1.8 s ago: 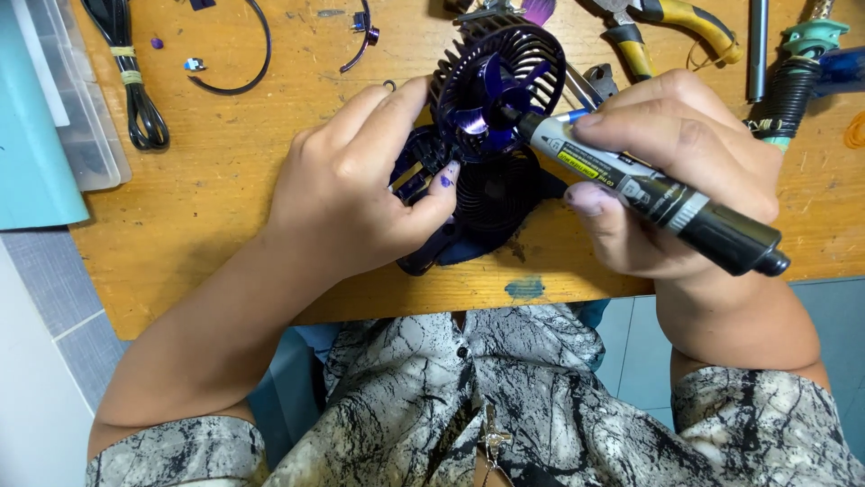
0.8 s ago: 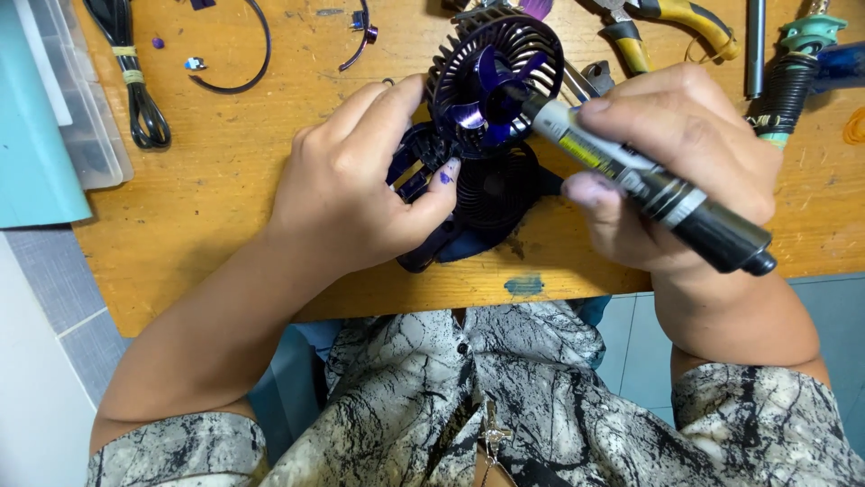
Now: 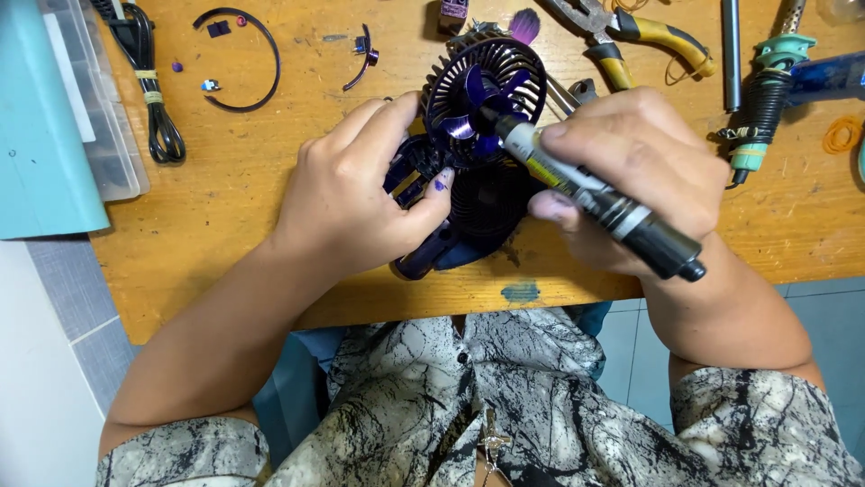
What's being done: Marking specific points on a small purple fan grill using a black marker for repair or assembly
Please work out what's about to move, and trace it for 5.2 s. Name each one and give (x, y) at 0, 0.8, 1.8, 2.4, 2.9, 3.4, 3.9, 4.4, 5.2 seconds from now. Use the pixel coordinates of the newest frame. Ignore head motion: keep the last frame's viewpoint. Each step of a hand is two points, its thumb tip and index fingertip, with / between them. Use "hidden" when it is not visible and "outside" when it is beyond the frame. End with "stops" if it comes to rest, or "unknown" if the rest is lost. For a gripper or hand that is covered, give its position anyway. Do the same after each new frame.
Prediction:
black marker with gray label: (595, 196) (614, 191) (629, 187) (619, 186) (621, 192) (616, 191) (627, 195) (630, 190) (629, 203)
right hand: (543, 196)/(553, 147) (558, 199)/(568, 137) (563, 191)/(570, 134) (561, 192)/(572, 134) (564, 196)/(570, 137) (566, 198)/(574, 135) (570, 195)/(577, 135) (575, 190)/(580, 133) (568, 197)/(573, 149)

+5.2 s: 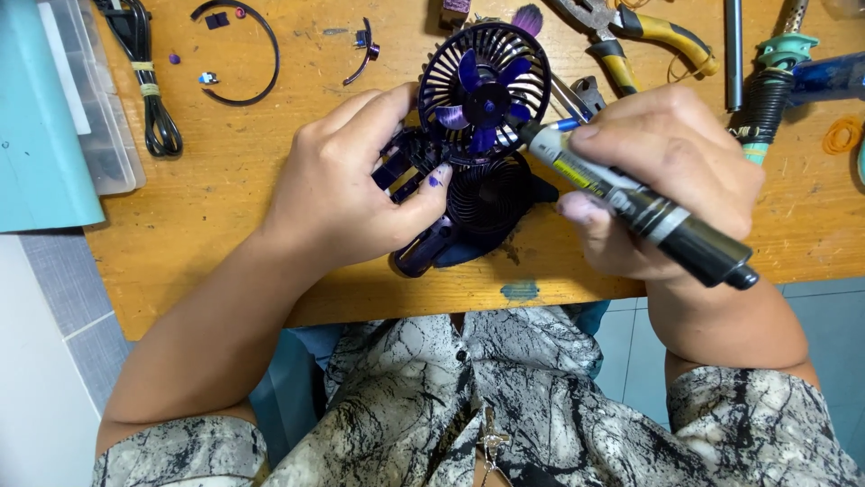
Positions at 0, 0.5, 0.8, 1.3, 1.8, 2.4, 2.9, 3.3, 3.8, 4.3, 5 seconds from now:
black marker with gray label: (632, 202) (622, 198) (616, 207) (613, 212) (595, 209) (608, 217) (613, 220) (622, 215) (608, 219) (610, 211) (596, 208)
right hand: (571, 195)/(576, 146) (565, 200)/(576, 144) (565, 204)/(574, 150) (556, 208)/(566, 152) (536, 214)/(551, 155) (545, 216)/(556, 157) (555, 218)/(564, 157) (568, 209)/(573, 151) (553, 216)/(563, 161) (549, 210)/(559, 152) (539, 204)/(557, 147)

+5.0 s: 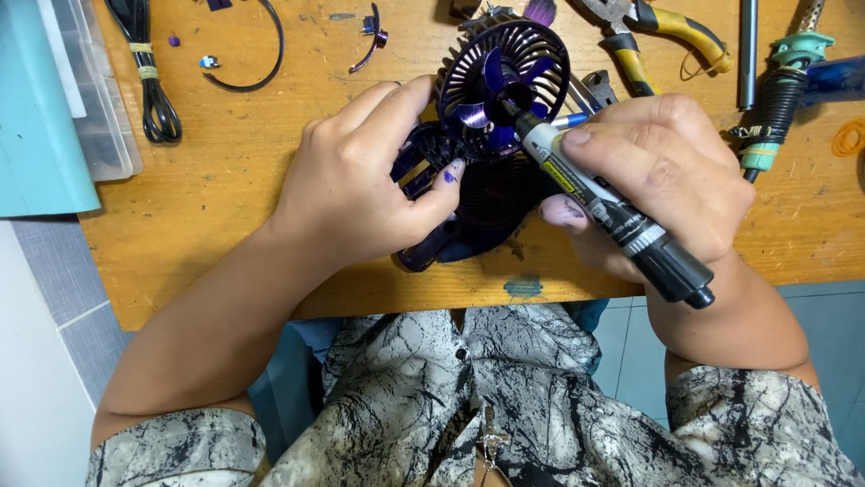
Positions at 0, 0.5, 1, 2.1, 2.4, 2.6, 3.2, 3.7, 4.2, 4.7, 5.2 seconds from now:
purple fan body with blades: (484, 107) (483, 108) (482, 108) (482, 107) (468, 86) (464, 73) (462, 66) (410, 0) (419, 34) (376, 75) (412, 102)
black marker with gray label: (611, 204) (605, 209) (631, 203) (632, 210) (689, 201) (643, 206) (715, 154) (677, 84) (590, 40) (567, 49) (607, 37)
black marker cap: hidden hidden hidden hidden hidden hidden hidden (515, 104) (515, 104) (518, 100) (535, 82)
left hand: (442, 161)/(436, 95) (442, 162)/(434, 87) (439, 160)/(432, 91) (440, 159)/(434, 93) (448, 153)/(440, 87) (452, 145)/(440, 72) (444, 136)/(446, 80) (360, 50)/(405, 18) (365, 62)/(385, 35) (319, 83)/(333, 123) (355, 120)/(352, 89)
right hand: (552, 199)/(571, 141) (549, 206)/(570, 151) (576, 203)/(589, 136) (570, 205)/(587, 143) (618, 197)/(627, 140) (586, 202)/(596, 151) (663, 166)/(692, 109) (625, 101)/(633, 86) (534, 116)/(544, 64) (537, 112)/(528, 69) (545, 99)/(553, 59)

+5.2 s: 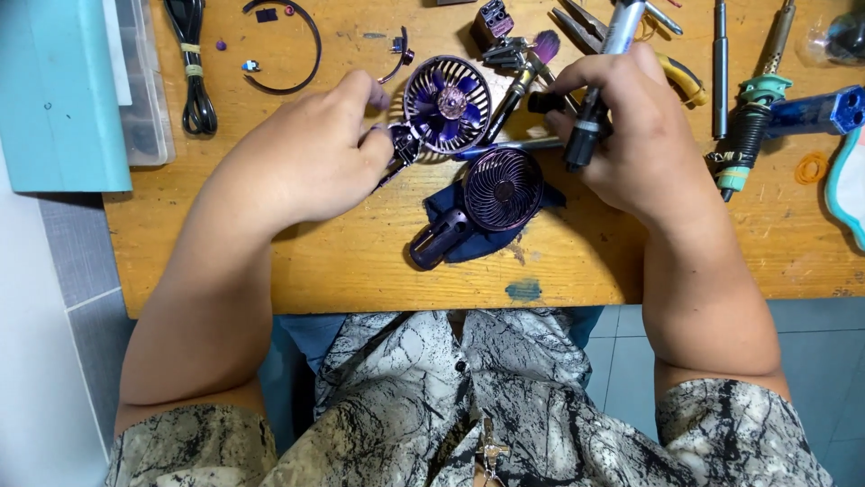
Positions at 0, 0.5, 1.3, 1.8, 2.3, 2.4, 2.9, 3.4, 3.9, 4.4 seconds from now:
black marker with gray label: (605, 70) (634, 108) (649, 158) (616, 161) (622, 155) (623, 156) (633, 105) (586, 115) (641, 59) (612, 74)
black marker cap: (546, 101) (528, 141) (486, 129) (497, 160) (514, 164) (519, 169) hidden hidden hidden (603, 27)
purple spiral fan grill cover with handle: (487, 203) (487, 203) (487, 203) (487, 203) (487, 203) (487, 203) (493, 203) (499, 203) (509, 115) (485, 92)
left hand: (385, 126)/(380, 102) (468, 170)/(469, 90) (478, 142)/(488, 99) (498, 175)/(509, 134) (517, 178)/(513, 144) (521, 182)/(514, 142) (493, 269)/(430, 228) (461, 251)/(433, 222) (481, 208)/(493, 176) (491, 184)/(489, 157)
right hand: (551, 120)/(559, 85) (542, 161)/(597, 127) (673, 176)/(607, 122) (613, 171)/(558, 139) (620, 166)/(559, 150) (624, 159)/(562, 147) (607, 85)/(618, 76) (639, 81)/(584, 70) (636, 71)/(624, 67) (609, 99)/(615, 44)

